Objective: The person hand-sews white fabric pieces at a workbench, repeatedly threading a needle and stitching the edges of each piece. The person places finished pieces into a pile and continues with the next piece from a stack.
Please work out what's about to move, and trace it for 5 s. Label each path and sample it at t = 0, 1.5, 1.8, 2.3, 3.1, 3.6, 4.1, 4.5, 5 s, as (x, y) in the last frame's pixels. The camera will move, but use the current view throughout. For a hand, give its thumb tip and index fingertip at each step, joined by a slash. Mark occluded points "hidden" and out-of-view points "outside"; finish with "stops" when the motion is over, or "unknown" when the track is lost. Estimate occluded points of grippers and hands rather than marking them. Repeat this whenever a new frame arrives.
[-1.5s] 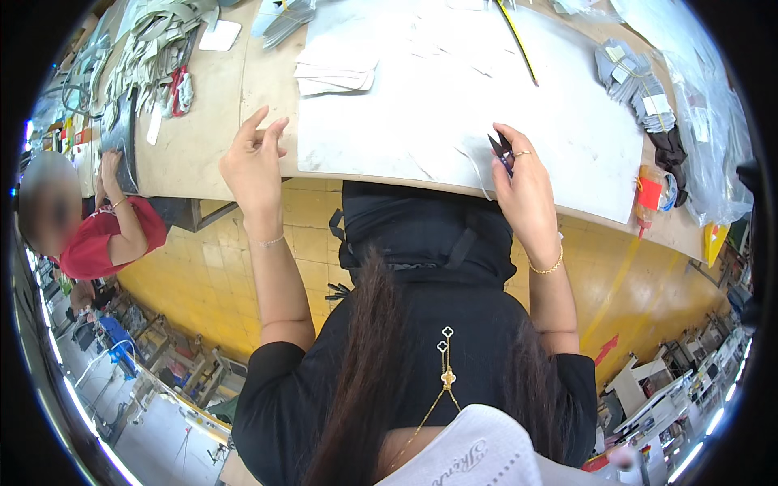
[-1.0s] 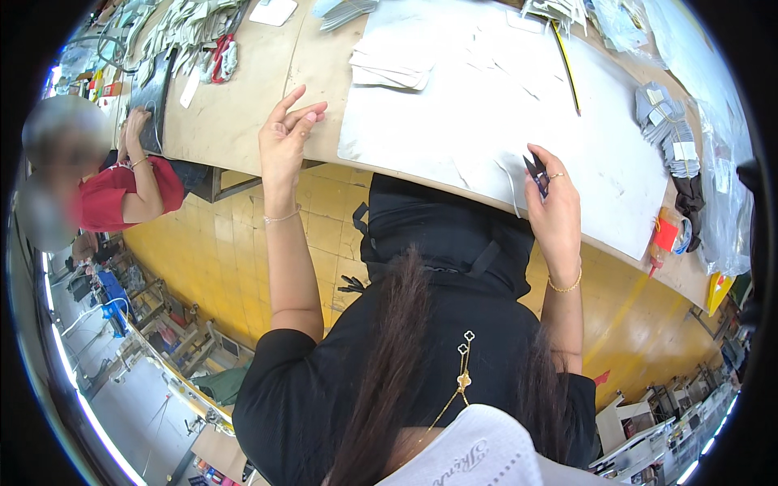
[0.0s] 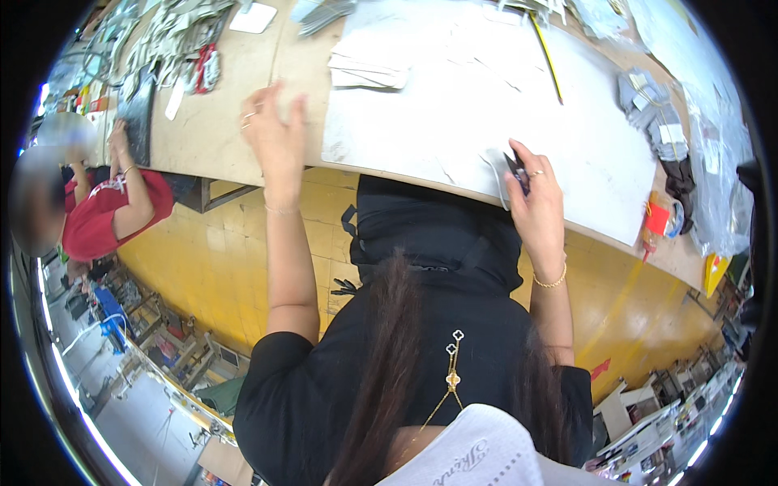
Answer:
purple-handled thread snips: (519, 171) (521, 171) (606, 186) (599, 143) (588, 170) (674, 241) (718, 350) (494, 162) (468, 153)
thin white tape strip: (496, 177) (499, 184) (557, 201) (527, 178) (527, 184) (613, 221) (622, 284) (564, 227) (446, 124)
white fabric piece: (461, 165) (466, 117) (516, 78) stops
white fabric piece: hidden hidden hidden hidden hidden (377, 55) (384, 62) (453, 145) (450, 143)
left hand: (300, 99)/(275, 81) (464, 101)/(448, 74) (517, 82)/(506, 35) (524, 146)/(525, 150) (528, 178)/(524, 176) (358, 49)/(340, 34) (416, 92)/(395, 92) (440, 147)/(436, 125) (441, 156)/(443, 136)
right hand: (511, 175)/(514, 144) (508, 170)/(518, 159) (595, 169)/(606, 156) (574, 107)/(558, 108) (567, 137)/(555, 138) (679, 214)/(678, 205) (723, 342)/(722, 335) (492, 151)/(486, 137) (472, 141)/(468, 132)

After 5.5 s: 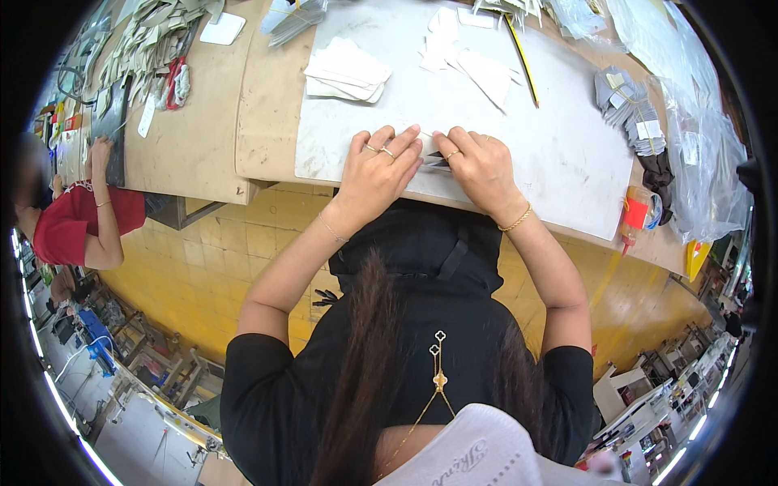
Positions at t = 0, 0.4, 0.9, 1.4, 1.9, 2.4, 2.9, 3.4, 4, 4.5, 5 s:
purple-handled thread snips: (439, 160) (479, 183) (472, 183) (499, 168) (473, 191) (461, 199) (457, 154) (477, 151) (456, 177) (441, 166) (474, 191)
thin white tape strip: (427, 136) (448, 150) (451, 151) (466, 159) (456, 163) (455, 162) (501, 210) (497, 211) (444, 143) (429, 131) (452, 153)
white fabric piece: (424, 149) (432, 152) (438, 155) (449, 171) (453, 184) (450, 186) (444, 165) (449, 168) (445, 165) (432, 153) (439, 154)
left hand: (415, 163)/(417, 143) (414, 161)/(426, 131) (409, 167)/(438, 140) (432, 176)/(448, 161) (427, 182)/(446, 163) (429, 179)/(448, 161) (418, 166)/(436, 145) (432, 168)/(434, 142) (430, 167)/(433, 139) (419, 150)/(427, 119) (420, 155)/(435, 130)
right hand: (447, 150)/(445, 141) (482, 178)/(467, 155) (479, 176)/(465, 154) (477, 167)/(481, 159) (478, 198)/(464, 166) (471, 194)/(461, 168) (467, 147)/(449, 126) (457, 149)/(459, 139) (465, 172)/(455, 150) (455, 163)/(442, 142) (480, 185)/(466, 165)

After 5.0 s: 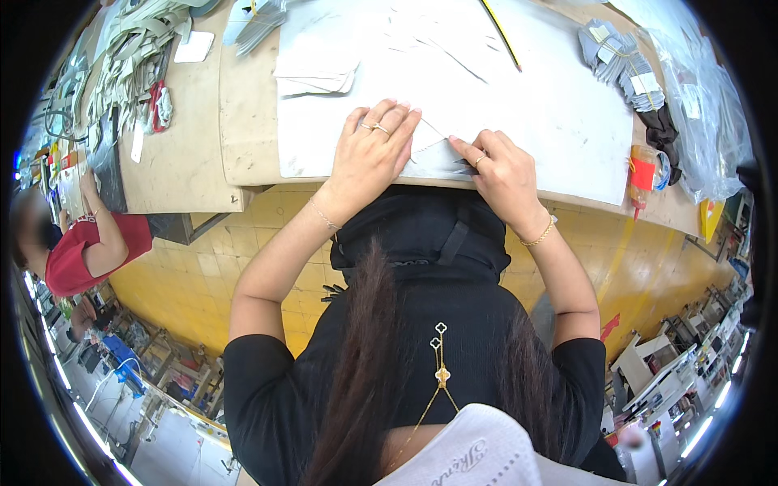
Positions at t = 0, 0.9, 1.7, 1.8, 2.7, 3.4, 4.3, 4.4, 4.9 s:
purple-handled thread snips: (467, 168) (480, 165) (526, 145) (538, 143) (596, 137) (499, 73) (432, 135) (432, 135) (440, 132)
thin white tape strip: (438, 131) (465, 157) (504, 180) (509, 178) (534, 172) (473, 159) (417, 112) (417, 112) (426, 111)
white fabric piece: (421, 134) (416, 147) (437, 74) (452, 50) stops
white fabric piece: hidden hidden hidden hidden (308, 61) (439, 142) (422, 136) stops
left hand: (405, 138)/(416, 111) (409, 139)/(404, 123) (456, 77)/(443, 54) (460, 41)/(439, 9) (319, 60)/(302, 56) (445, 130)/(442, 134) (417, 151)/(415, 133) (417, 152)/(414, 133) (416, 145)/(413, 125)
right hand: (472, 160)/(454, 142) (472, 171)/(481, 150) (513, 140)/(521, 129) (521, 140)/(531, 129) (580, 122)/(585, 108) (459, 63)/(456, 52) (442, 129)/(430, 114) (442, 129)/(430, 114) (452, 130)/(438, 114)

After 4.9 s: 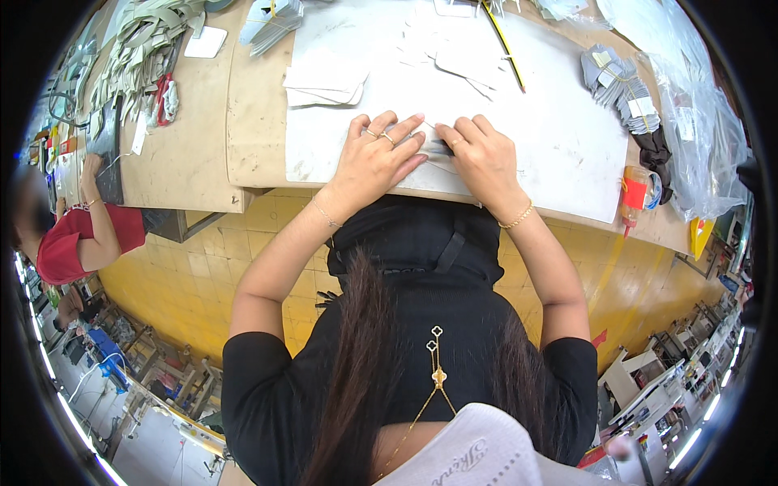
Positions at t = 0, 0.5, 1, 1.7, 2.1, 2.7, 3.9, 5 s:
purple-handled thread snips: (442, 147) (474, 182) (469, 182) (485, 130) (476, 145) (464, 164) (466, 131) (447, 152)
thin white tape strip: (430, 125) (477, 200) (478, 201) (488, 182) (487, 193) (454, 137) (488, 194) (434, 122)
white fabric piece: (428, 145) (437, 151) (439, 152) (439, 146) (446, 154) (447, 158) (438, 151) (433, 143)
left hand: (418, 158)/(417, 138) (416, 157)/(434, 128) (412, 158)/(438, 132) (424, 166)/(431, 145) (427, 158)/(441, 142) (427, 159)/(439, 143) (417, 149)/(423, 130) (415, 139)/(422, 105)
right hand: (454, 145)/(442, 129) (482, 181)/(469, 159) (480, 179)/(469, 156) (469, 131)/(469, 113) (472, 147)/(467, 132) (476, 164)/(466, 141) (451, 130)/(454, 116) (461, 145)/(451, 125)

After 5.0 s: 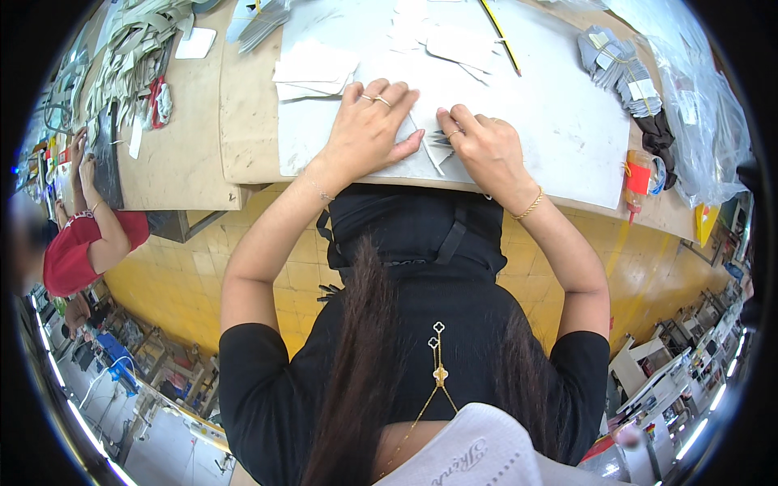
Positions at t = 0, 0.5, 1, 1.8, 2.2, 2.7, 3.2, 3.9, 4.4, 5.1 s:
purple-handled thread snips: (444, 140) (466, 152) (456, 156) (470, 146) (507, 132) (522, 127) (523, 131) (588, 146) (597, 145) (546, 124)
thin white tape strip: (429, 109) (481, 207) (444, 123) (454, 133) (494, 173) (500, 175) (499, 177) (519, 173) (533, 170) (509, 169)
white fabric piece: (429, 131) (428, 132) (424, 132) (429, 148) (458, 122) (438, 121) (439, 127) (451, 44) (459, 49) (459, 49)
white fabric piece: hidden hidden hidden hidden hidden hidden hidden hidden (317, 66) (438, 124)
left hand: (411, 128)/(415, 92) (414, 129)/(426, 102) (413, 131)/(438, 107) (427, 141)/(421, 130) (463, 117)/(456, 108) (437, 112)/(430, 97) (432, 133)/(442, 109) (451, 36)/(445, 14) (312, 69)/(287, 52) (451, 124)/(426, 85)
right hand: (458, 132)/(446, 112) (470, 144)/(457, 125) (469, 153)/(461, 131) (467, 151)/(467, 129) (497, 130)/(500, 111) (514, 125)/(517, 110) (511, 128)/(520, 111) (573, 137)/(581, 118) (583, 129)/(591, 109) (527, 112)/(521, 80)

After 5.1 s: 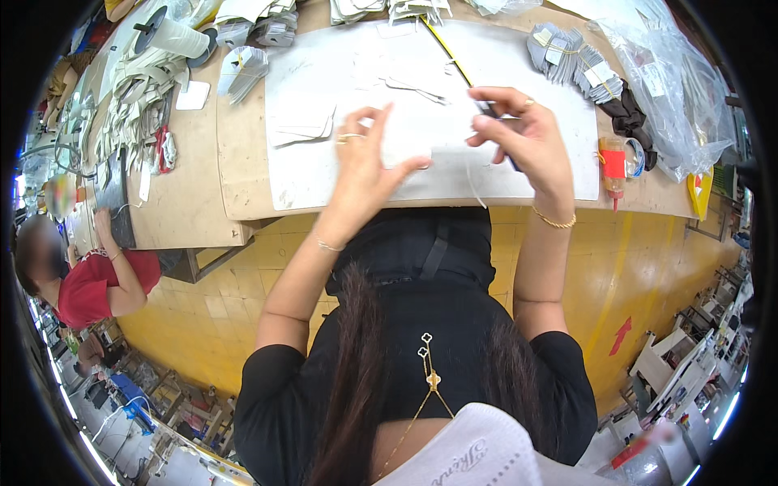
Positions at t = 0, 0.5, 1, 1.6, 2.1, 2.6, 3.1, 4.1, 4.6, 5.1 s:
purple-handled thread snips: (496, 128) (472, 145) (453, 137) (418, 132) (411, 131) (461, 147) (456, 146) (451, 175) (450, 179) (426, 133)
thin white tape strip: (469, 176) (473, 184) (456, 184) (444, 181) (442, 176) (426, 151) (425, 147) (434, 152) (438, 152) (404, 126)
white fabric piece: (405, 148) (437, 164) (408, 156) (406, 159) (405, 159) (409, 155) (410, 155) (417, 178) (418, 179) (418, 161)
left hand: (415, 147)/(390, 116) (437, 151)/(437, 154) (397, 178)/(402, 158) (395, 175)/(395, 154) (396, 174)/(395, 155) (395, 172)/(395, 140) (394, 172)/(401, 142) (413, 169)/(426, 152) (414, 166)/(426, 152) (395, 166)/(392, 150)
right hand: (474, 121)/(467, 94) (434, 145)/(435, 133) (421, 140)/(424, 140) (402, 145)/(417, 153) (401, 146)/(417, 151) (437, 152)/(451, 163) (437, 151)/(452, 162) (458, 171)/(444, 156) (458, 176)/(444, 158) (426, 133)/(412, 120)

